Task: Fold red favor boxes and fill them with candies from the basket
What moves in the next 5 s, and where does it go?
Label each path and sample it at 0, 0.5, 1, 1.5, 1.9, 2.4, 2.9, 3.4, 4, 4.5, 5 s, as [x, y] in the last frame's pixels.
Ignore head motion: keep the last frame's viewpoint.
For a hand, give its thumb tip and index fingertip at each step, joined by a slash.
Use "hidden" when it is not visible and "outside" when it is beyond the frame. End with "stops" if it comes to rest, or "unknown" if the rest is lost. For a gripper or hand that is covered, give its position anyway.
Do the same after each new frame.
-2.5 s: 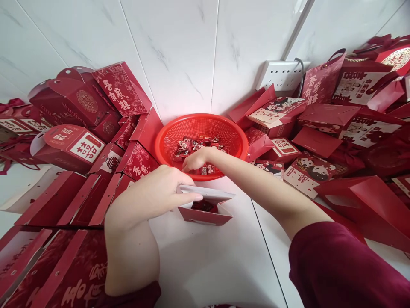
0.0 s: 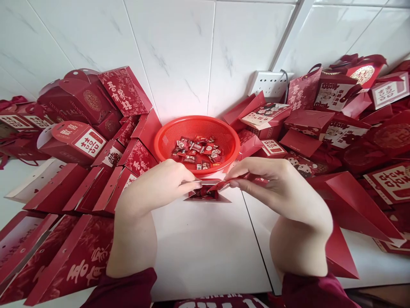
red favor box with small window: [207, 192] [207, 203] [207, 200] [208, 201] [207, 196] [206, 199] [207, 197] [205, 193] [199, 188] [204, 187] [208, 200]
red wrapped candy with round label: [220, 186] [222, 198] [217, 195] [216, 194] [216, 189] hidden hidden hidden hidden hidden hidden
left hand: [200, 183]/[180, 194] [197, 205]/[200, 195] [197, 200]/[197, 190] [199, 202]/[201, 189] [196, 196]/[192, 191] [187, 197]/[179, 203] [189, 195]/[179, 206] [186, 191]/[178, 200] [183, 180]/[175, 190] [195, 166]/[191, 173] [206, 197]/[199, 188]
right hand: [234, 182]/[227, 183] [236, 195]/[231, 201] [234, 190]/[231, 195] [231, 193]/[231, 197] [230, 184]/[231, 190] [231, 139]/[230, 140] [221, 135]/[218, 136] [197, 124]/[197, 124] [190, 135]/[193, 134] [217, 162]/[213, 158] [219, 199]/[208, 165]

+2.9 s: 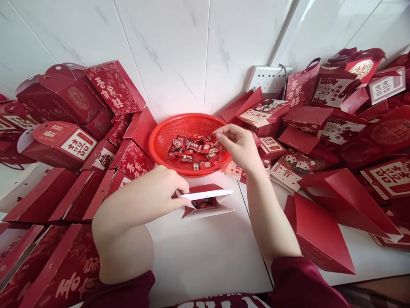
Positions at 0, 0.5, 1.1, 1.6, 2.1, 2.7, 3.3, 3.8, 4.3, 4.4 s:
red favor box with small window: [206, 202] [203, 198] [198, 193] [203, 190] [207, 205] [205, 190] [206, 190] [205, 192] [215, 204] [222, 211]
left hand: [187, 200]/[177, 213] [184, 196]/[175, 206] [180, 184]/[172, 195] [192, 168]/[189, 175] [205, 202]/[197, 191] [194, 178]/[198, 180] [201, 187]/[199, 183] [201, 178]/[185, 184] [207, 191]/[197, 201] [208, 197]/[197, 209]
right hand: [219, 135]/[216, 136] [193, 122]/[193, 123] [187, 134]/[189, 132] [215, 165]/[212, 160] [219, 204]/[206, 168] [219, 178]/[214, 183] [211, 176]/[211, 184] [211, 177]/[210, 185] [220, 189]/[216, 195] [225, 194]/[219, 200]

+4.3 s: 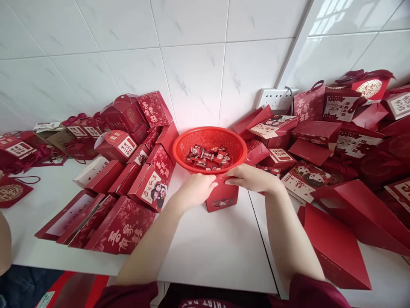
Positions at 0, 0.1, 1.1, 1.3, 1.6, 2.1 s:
red favor box with small window: [222, 193] [227, 198] [117, 122] [133, 118] [142, 110] [152, 113]
left hand: [216, 183]/[208, 190] [216, 187]/[207, 194] [91, 104]/[81, 93] [117, 97]/[113, 89] [131, 90]/[128, 88] [141, 99]/[136, 95]
right hand: [226, 182]/[223, 187] [229, 184]/[224, 190] [246, 187]/[236, 187] [245, 181]/[236, 182] [242, 176]/[235, 176] [243, 171]/[238, 172]

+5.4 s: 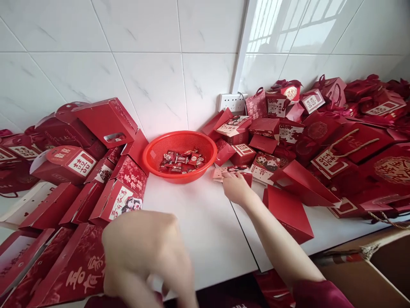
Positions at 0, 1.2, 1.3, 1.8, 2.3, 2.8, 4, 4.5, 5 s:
red favor box with cartoon couple: [233, 175] [187, 207] [188, 207] [200, 200] [201, 204] [199, 196] [187, 184] stops
left hand: outside [194, 188]/[199, 188] [192, 185]/[197, 185] [198, 184]/[203, 183] [195, 205]/[208, 190] [191, 196]/[206, 172] [174, 193]/[181, 190] unknown
right hand: [227, 183]/[220, 181] [202, 207]/[194, 194] [200, 209]/[194, 192] [208, 211]/[206, 205] [217, 213]/[209, 203] [215, 196]/[212, 195] [203, 173]/[193, 177] [190, 160]/[192, 158] [185, 166]/[186, 163]

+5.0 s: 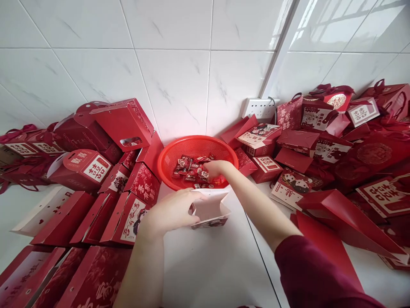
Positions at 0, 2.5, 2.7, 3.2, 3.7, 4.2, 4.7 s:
red favor box with cartoon couple: [211, 209] [209, 211] [210, 207] [208, 218] [203, 220] [205, 212] [205, 203]
left hand: [198, 218]/[212, 203] [202, 198]/[207, 199] [197, 187]/[194, 192] [200, 208]/[190, 217] [193, 210]/[184, 219] [198, 198]/[177, 207] [203, 173]/[201, 173]

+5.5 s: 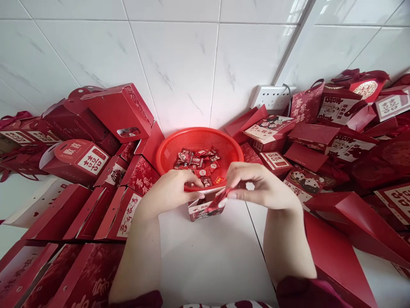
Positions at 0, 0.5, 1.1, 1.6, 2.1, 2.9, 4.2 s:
red favor box with cartoon couple: [206, 204] [202, 208] [201, 210] [201, 206] [202, 214] [206, 214] [210, 216]
red candy packet with round emblem: [219, 200] [214, 259] [218, 259] [221, 232] [202, 200] [206, 216] [206, 216]
left hand: [204, 193]/[201, 192] [199, 194]/[181, 210] [200, 198]/[183, 217] [194, 197]/[180, 210] [198, 199]/[186, 212] [203, 218]/[201, 222] [190, 215]/[201, 194]
right hand: [227, 196]/[228, 197] [236, 253]/[230, 262] [229, 253]/[228, 262] [247, 224]/[233, 239] [221, 199]/[214, 198] [228, 196]/[229, 199] [234, 206]/[231, 203]

